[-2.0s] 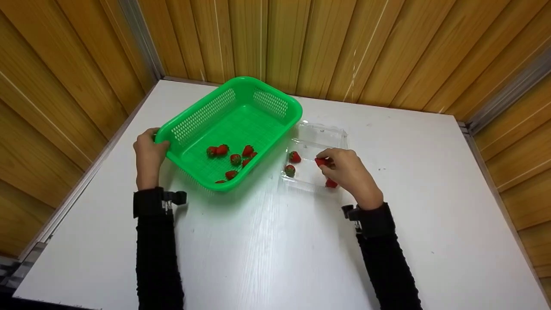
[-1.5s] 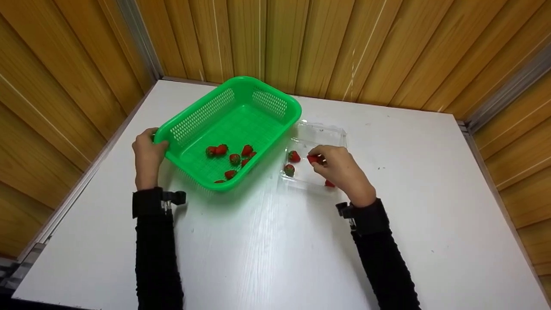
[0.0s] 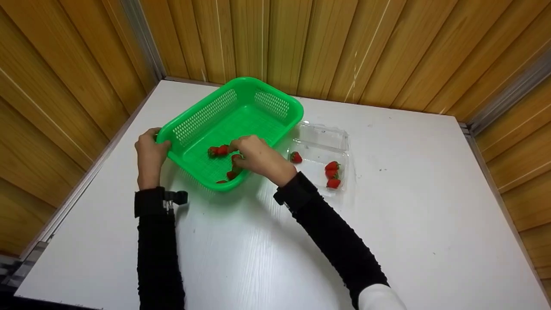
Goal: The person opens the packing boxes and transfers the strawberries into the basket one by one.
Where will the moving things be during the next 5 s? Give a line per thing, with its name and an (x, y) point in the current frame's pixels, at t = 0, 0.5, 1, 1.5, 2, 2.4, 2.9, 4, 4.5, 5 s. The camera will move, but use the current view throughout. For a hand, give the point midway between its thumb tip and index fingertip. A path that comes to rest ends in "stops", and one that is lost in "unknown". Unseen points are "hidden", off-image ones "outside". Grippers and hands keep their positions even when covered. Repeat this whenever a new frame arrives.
red strawberry: (290, 172) (290, 172) (290, 171) (293, 170) (297, 171) (300, 169) (310, 158) (287, 154) (252, 140) (241, 145)
right hand: (237, 160) (278, 156) (295, 172) (297, 174) (300, 176) (304, 173) (317, 161) (291, 158) (256, 143) (244, 148)

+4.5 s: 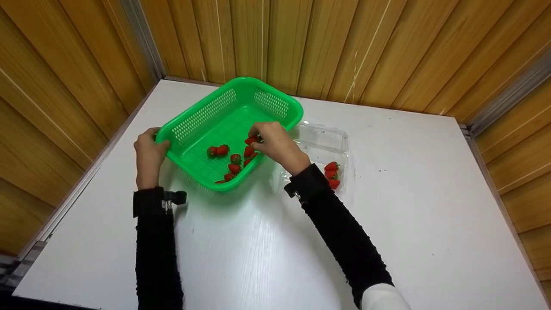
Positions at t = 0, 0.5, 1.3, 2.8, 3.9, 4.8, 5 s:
red strawberry: (251, 140) (240, 145) (240, 161) stops
red strawberry: (331, 175) (331, 175) (331, 175) (323, 172) (316, 171) (312, 162) (312, 157)
right hand: (255, 144) (243, 148) (248, 147) (325, 175) (318, 179) (316, 168) (315, 163)

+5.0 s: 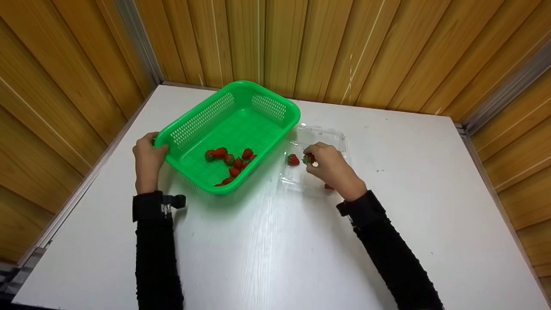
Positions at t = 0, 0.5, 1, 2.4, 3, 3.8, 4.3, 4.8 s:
red strawberry: (309, 158) (307, 153) (283, 150) (224, 173) stops
red strawberry: (329, 186) (329, 186) (329, 186) (329, 186) (329, 186) (325, 182) (321, 171) (319, 161)
right hand: (312, 164) (311, 158) (286, 155) (259, 159) (328, 182) (330, 191) (322, 179) (319, 167)

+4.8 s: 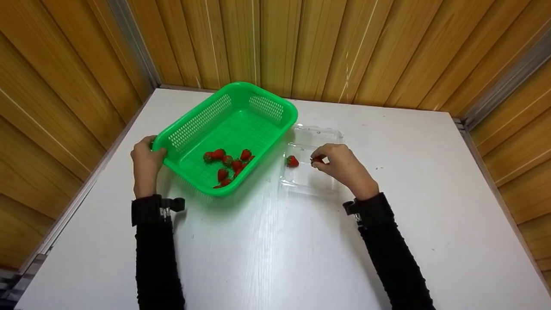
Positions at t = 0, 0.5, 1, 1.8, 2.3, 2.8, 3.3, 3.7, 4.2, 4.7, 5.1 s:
red strawberry: (317, 160) (317, 158) (293, 157) (230, 160) (184, 167) stops
red strawberry: (329, 167) (329, 167) (329, 167) (329, 167) (329, 167) (329, 167) (323, 168) (318, 169) stops
right hand: (317, 166) (317, 163) (293, 160) (230, 165) (234, 163) (288, 164) (317, 177) (315, 173) stops

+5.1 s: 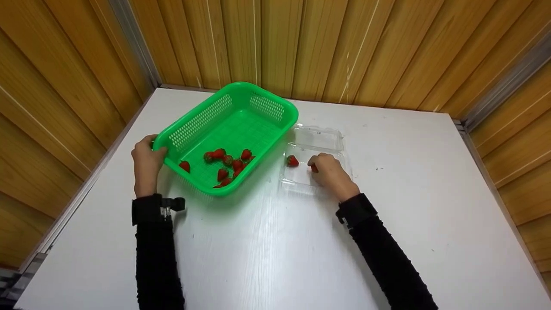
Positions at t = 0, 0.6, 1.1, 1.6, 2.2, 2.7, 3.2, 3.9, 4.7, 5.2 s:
red strawberry: (314, 168) (302, 159) (291, 157) (245, 159) (203, 179) stops
red strawberry: (293, 161) (293, 161) (293, 161) (293, 161) (293, 161) (292, 162) (292, 162) (295, 163) (310, 146) (306, 146)
right hand: (317, 173) (303, 164) (291, 161) (246, 163) (239, 165) (287, 157) (294, 165) (297, 167) (312, 149) (307, 149)

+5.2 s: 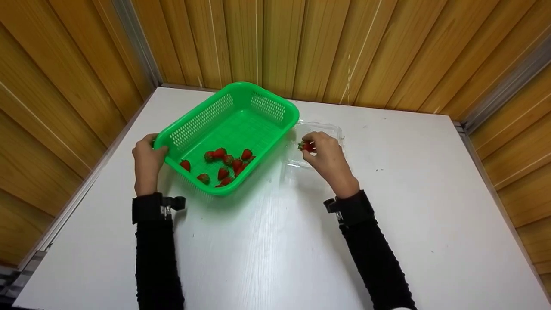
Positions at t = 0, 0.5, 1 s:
red strawberry: (307, 146) (268, 151) (235, 160)
right hand: (308, 149) (269, 153) (236, 163)

